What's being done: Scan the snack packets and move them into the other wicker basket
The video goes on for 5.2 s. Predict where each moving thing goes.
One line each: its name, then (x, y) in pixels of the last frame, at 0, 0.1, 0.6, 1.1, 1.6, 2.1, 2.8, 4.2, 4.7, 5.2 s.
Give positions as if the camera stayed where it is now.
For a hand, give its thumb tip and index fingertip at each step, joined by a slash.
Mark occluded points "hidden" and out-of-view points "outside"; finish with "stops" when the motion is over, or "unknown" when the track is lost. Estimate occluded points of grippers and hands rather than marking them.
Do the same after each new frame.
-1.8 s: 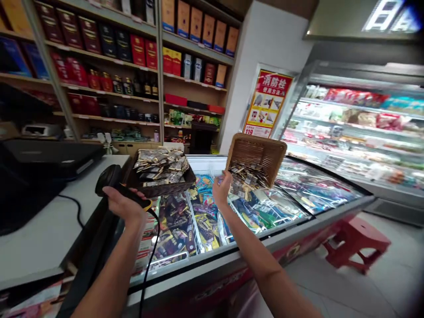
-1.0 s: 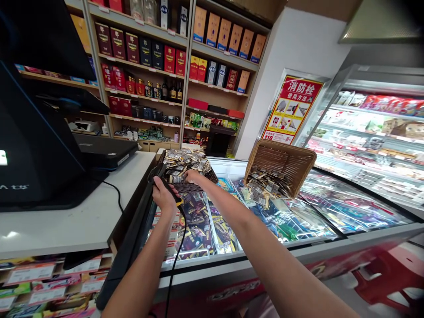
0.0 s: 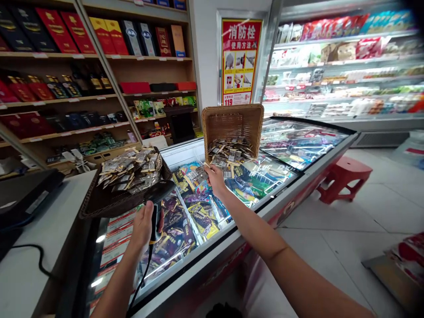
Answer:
left hand: (154, 200)/(158, 210) (159, 201)/(161, 213) (164, 203)/(164, 215) (165, 203)/(165, 218) (161, 205)/(164, 217) (156, 202)/(161, 215) (148, 199)/(157, 211) (162, 205)/(167, 218) (161, 204)/(165, 219) (165, 206)/(166, 219)
right hand: (202, 163)/(207, 170) (202, 164)/(207, 171) (203, 165)/(206, 172) (204, 165)/(206, 172) (203, 165)/(206, 172) (204, 165)/(206, 171) (204, 166)/(207, 173) (204, 170)/(207, 168) (198, 170)/(199, 170) (196, 174)/(200, 173)

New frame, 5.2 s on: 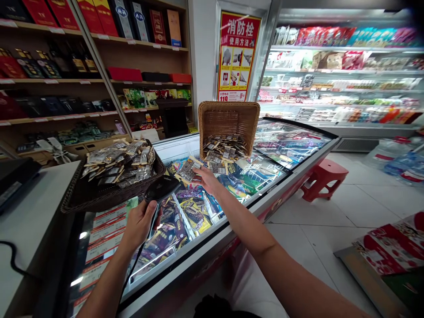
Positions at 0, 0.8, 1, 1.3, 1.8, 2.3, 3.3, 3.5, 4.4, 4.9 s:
black barcode scanner: (158, 194) (156, 194) (143, 196) (123, 196) (37, 219) (63, 207) (157, 194) (158, 194) (147, 196) (81, 201)
clear gold-edged snack packet: (189, 170) (194, 165) (222, 148) hidden hidden hidden hidden hidden hidden hidden
clear gold-edged snack packet: hidden hidden hidden hidden hidden hidden (191, 164) (191, 164) (216, 150) hidden
left hand: (157, 201)/(158, 214) (154, 199)/(155, 213) (138, 194)/(143, 206) (111, 193)/(126, 202) (0, 224)/(57, 218) (35, 212)/(80, 209) (153, 199)/(154, 215) (155, 201)/(156, 216) (146, 197)/(144, 209) (60, 199)/(92, 206)
right hand: (190, 170)/(194, 169) (199, 163)/(203, 165) (225, 150)/(226, 148) (217, 150)/(220, 148) (119, 179)/(120, 179) unknown

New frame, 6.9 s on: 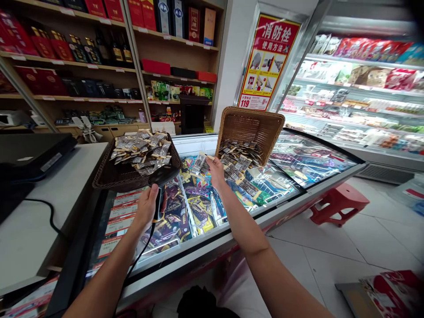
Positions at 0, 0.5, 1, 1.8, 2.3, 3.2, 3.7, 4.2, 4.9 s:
black barcode scanner: (160, 184) (162, 184) (160, 184) (179, 192) (178, 190) (110, 179) (115, 178) (122, 178) (170, 186)
clear gold-edged snack packet: (200, 163) (205, 167) (206, 166) (210, 165) (214, 162) hidden hidden hidden hidden
clear gold-edged snack packet: hidden hidden hidden hidden hidden hidden (156, 153) (171, 143) (191, 157)
left hand: (158, 183)/(163, 193) (158, 182)/(161, 195) (159, 183)/(163, 193) (177, 197)/(173, 212) (175, 196)/(171, 210) (98, 174)/(117, 185) (108, 177)/(125, 189) (113, 176)/(129, 186) (171, 192)/(166, 203)
right hand: (205, 156)/(206, 161) (206, 160)/(210, 159) (204, 166)/(209, 159) (208, 156)/(211, 159) (212, 154)/(213, 158) (211, 154)/(211, 148) (152, 159)/(161, 143) (164, 147)/(173, 141) unknown

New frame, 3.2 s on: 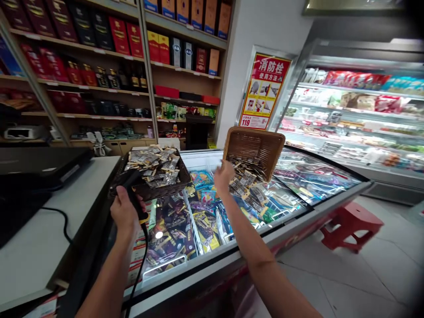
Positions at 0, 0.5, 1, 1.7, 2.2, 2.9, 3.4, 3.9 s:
black barcode scanner: (130, 188) (133, 188) (140, 188) (183, 196) (187, 199) (175, 197) (127, 188) (124, 192)
clear gold-edged snack packet: hidden (167, 166) (182, 157) (201, 170) (214, 179) (246, 174) hidden hidden
left hand: (122, 183)/(134, 195) (129, 187)/(140, 199) (134, 186)/(144, 196) (184, 202)/(177, 213) (188, 206)/(179, 220) (172, 195)/(173, 208) (115, 186)/(132, 195) (115, 191)/(134, 198)
right hand: (219, 168)/(219, 162) (162, 172)/(172, 156) (177, 160)/(184, 155) unknown

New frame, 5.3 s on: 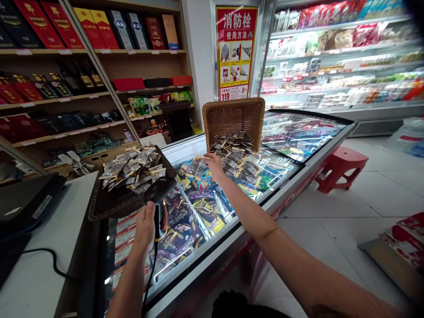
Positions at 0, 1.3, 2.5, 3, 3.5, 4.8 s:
black barcode scanner: (159, 199) (171, 199) (144, 196) (119, 205) (124, 203) (171, 198)
clear gold-edged snack packet: hidden hidden hidden (149, 156) (144, 154) (202, 162)
left hand: (153, 200)/(161, 209) (169, 203)/(172, 218) (139, 193)/(147, 203) (109, 207)/(131, 212) (117, 206)/(137, 209) (169, 202)/(174, 216)
right hand: (202, 158)/(204, 157) (205, 157)/(207, 156) (267, 156)/(268, 153) (155, 159)/(155, 155) (149, 154)/(149, 151) (201, 161)/(202, 158)

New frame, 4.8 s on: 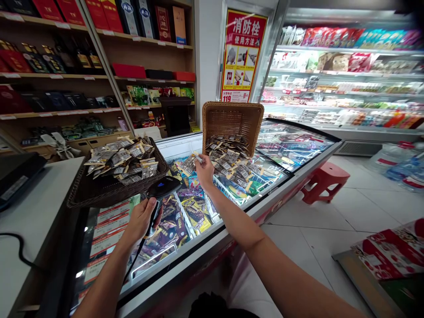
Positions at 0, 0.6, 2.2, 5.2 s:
black barcode scanner: (160, 193) (152, 192) (129, 190) (48, 198)
clear gold-edged snack packet: (197, 160) (220, 153) hidden hidden
left hand: (157, 196)/(160, 211) (154, 195)/(153, 203) (125, 191)/(138, 198) (29, 196)/(64, 205)
right hand: (196, 159)/(197, 156) (221, 154)/(223, 151) (170, 147)/(174, 147) unknown

